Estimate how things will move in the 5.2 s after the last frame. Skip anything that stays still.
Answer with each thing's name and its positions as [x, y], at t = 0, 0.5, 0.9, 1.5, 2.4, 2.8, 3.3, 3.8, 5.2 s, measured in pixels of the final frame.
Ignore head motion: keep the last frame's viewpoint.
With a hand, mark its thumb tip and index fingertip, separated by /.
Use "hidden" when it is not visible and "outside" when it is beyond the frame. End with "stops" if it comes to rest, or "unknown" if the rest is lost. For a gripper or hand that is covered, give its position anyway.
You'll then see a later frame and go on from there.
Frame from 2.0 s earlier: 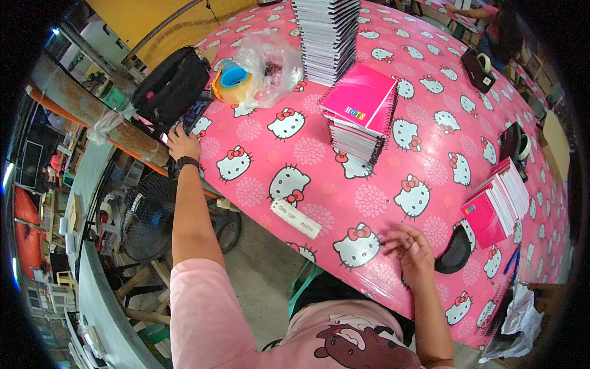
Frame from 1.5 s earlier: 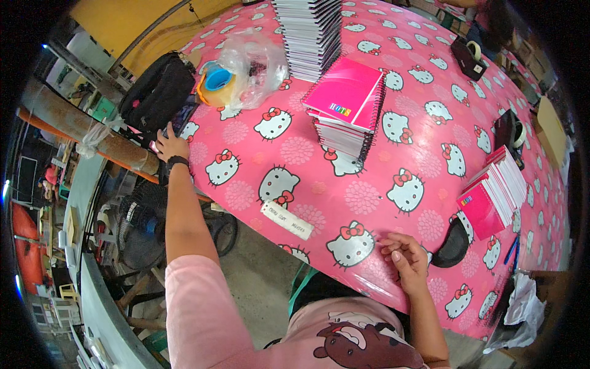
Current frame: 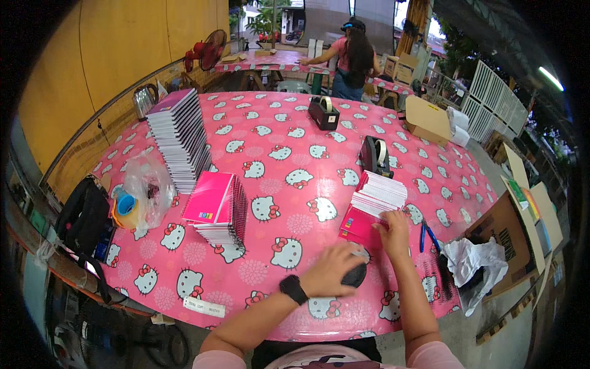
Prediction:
black curved rubber pad: [354, 273] [296, 235] [300, 234] [300, 234] [300, 234] [302, 234] [392, 274] [387, 290] [371, 261]
pink notebook: [361, 228] [340, 268] [349, 266] [342, 267] [336, 270] [342, 272] [336, 272] [335, 273] [344, 274]
black spiral binding coil: hidden hidden hidden [434, 282] [378, 281] [378, 292] [376, 293] [375, 294] [353, 274]
left hand: [354, 279]/[363, 260] [325, 251]/[328, 223] [340, 269]/[338, 259] [350, 274]/[366, 264] [362, 286]/[367, 275] [366, 292]/[366, 281] [362, 292]/[362, 281] [358, 295]/[359, 283] [343, 277]/[337, 251]
right hand: [376, 226]/[381, 215] [353, 271]/[358, 262] [367, 257]/[367, 253] [428, 272]/[434, 269] [373, 281]/[368, 268] [318, 235]/[323, 216] [401, 261]/[399, 248] [381, 311]/[385, 282] [377, 270]/[368, 264]

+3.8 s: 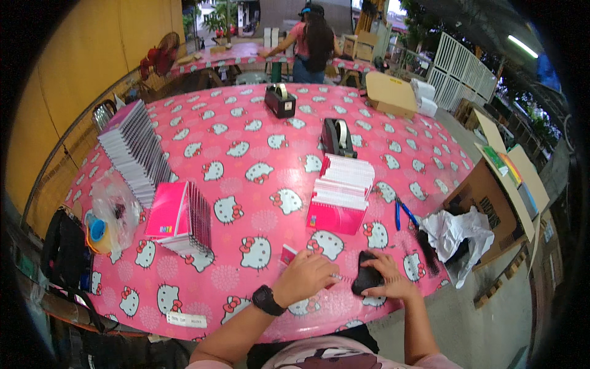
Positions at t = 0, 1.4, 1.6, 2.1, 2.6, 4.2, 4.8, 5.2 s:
black curved rubber pad: [367, 274] [341, 249] [338, 251] [327, 251] [366, 257] [370, 252] stops
pink notebook: [307, 266] [318, 264] [320, 266] [321, 268] [329, 265] [173, 211] [171, 206] [172, 206]
black spiral binding coil: [354, 281] [327, 264] [325, 266] [333, 270] [334, 257] [187, 208] [184, 204] [182, 206]
left hand: [336, 285]/[335, 271] [317, 268]/[306, 242] [318, 271]/[305, 252] [321, 271]/[307, 252] [325, 263]/[315, 248] [186, 172]/[182, 164] [193, 202]/[162, 175] [192, 191]/[173, 173]
right hand: [365, 295]/[364, 266] [350, 257]/[341, 250] [342, 259]/[342, 248] [344, 257]/[331, 248] [369, 268]/[378, 249] [335, 271]/[334, 258] [335, 273]/[334, 263] [339, 273]/[338, 265]

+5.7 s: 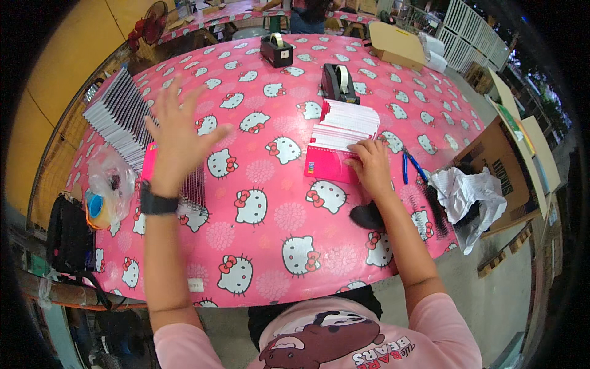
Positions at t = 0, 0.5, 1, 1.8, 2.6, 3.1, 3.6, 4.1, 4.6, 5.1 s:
black curved rubber pad: [366, 217] [366, 217] [366, 217] [366, 217] [366, 217] [366, 217] [376, 210] [365, 221] [348, 225] [341, 229]
pink notebook: [332, 164] [316, 204] [314, 210] [318, 216] [322, 219] [314, 221] [318, 223] [311, 227] [304, 223] [301, 226]
black spiral binding coil: hidden hidden [409, 200] [375, 225] [371, 228] [362, 235] [363, 255] [354, 258] [349, 260] [341, 261]
left hand: [221, 132]/[200, 90] [312, 207]/[322, 192] [320, 213]/[325, 206] [323, 220]/[331, 210] [333, 229]/[333, 216] [341, 242]/[344, 230] [342, 246]/[339, 233] [335, 252]/[330, 237] [318, 244]/[314, 230] [305, 234]/[290, 199]
right hand: [351, 161]/[352, 150] [327, 200]/[326, 199] [404, 191]/[406, 187] [362, 227]/[362, 217] [362, 228]/[362, 213] [363, 224]/[364, 205] [357, 231]/[370, 204] [375, 234]/[347, 227] [347, 249]/[336, 234] [332, 245]/[323, 231]

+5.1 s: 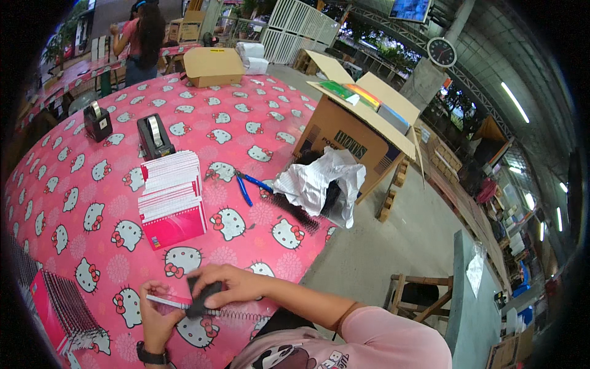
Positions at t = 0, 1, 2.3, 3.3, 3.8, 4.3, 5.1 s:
black curved rubber pad: [203, 297] [183, 279] [188, 292] [230, 252] stops
pink notebook: [177, 304] [197, 301] [131, 304] [47, 309] stops
pink notebook: [174, 228] [174, 228] [174, 228] [174, 228] [176, 221] [177, 276] [181, 291]
black spiral binding coil: [232, 315] [198, 297] [127, 290] [52, 296] [54, 306] stops
left hand: [187, 308]/[154, 283] [199, 304]/[173, 290] [122, 311]/[107, 307] [59, 296]/[33, 290] [96, 271]/[69, 248] [167, 278]/[147, 264] [192, 294]/[195, 285]
right hand: [211, 309]/[198, 298] [192, 287]/[187, 271] [184, 288]/[174, 263] [230, 263]/[228, 236] [190, 207]/[188, 195] [186, 256]/[184, 248] [282, 196]/[284, 191]

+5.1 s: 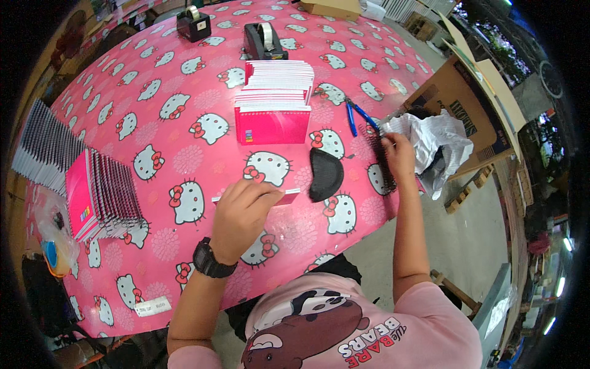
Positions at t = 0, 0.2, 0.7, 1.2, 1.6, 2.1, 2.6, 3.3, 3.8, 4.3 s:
black curved rubber pad: [325, 174] [325, 174] [325, 174] [325, 174] [322, 176] [312, 175] [320, 208] [294, 183] [295, 181] [279, 181]
pink notebook: [258, 197] [255, 201] [257, 201] [254, 206] [253, 210] [253, 213] [262, 209] [260, 194] [275, 197] [275, 195]
black spiral binding coil: [384, 152] [366, 148] [329, 192] [312, 209] [318, 217] [318, 235] [318, 225] [304, 208] [311, 204] [280, 191]
left hand: [268, 205]/[277, 195] [267, 205]/[274, 197] [268, 206]/[277, 198] [295, 218]/[294, 202] [298, 226]/[288, 213] [295, 227]/[284, 212] [281, 219]/[271, 209] [264, 196]/[237, 159] [272, 201]/[256, 178] [272, 200]/[255, 181]
right hand: [385, 139]/[388, 136] [360, 147]/[352, 137] [322, 195]/[317, 186] [311, 214]/[299, 199] [326, 207]/[317, 166] [312, 198]/[312, 168] [346, 213]/[314, 203] [318, 185]/[294, 177] [322, 180]/[295, 176] [289, 184]/[279, 173]

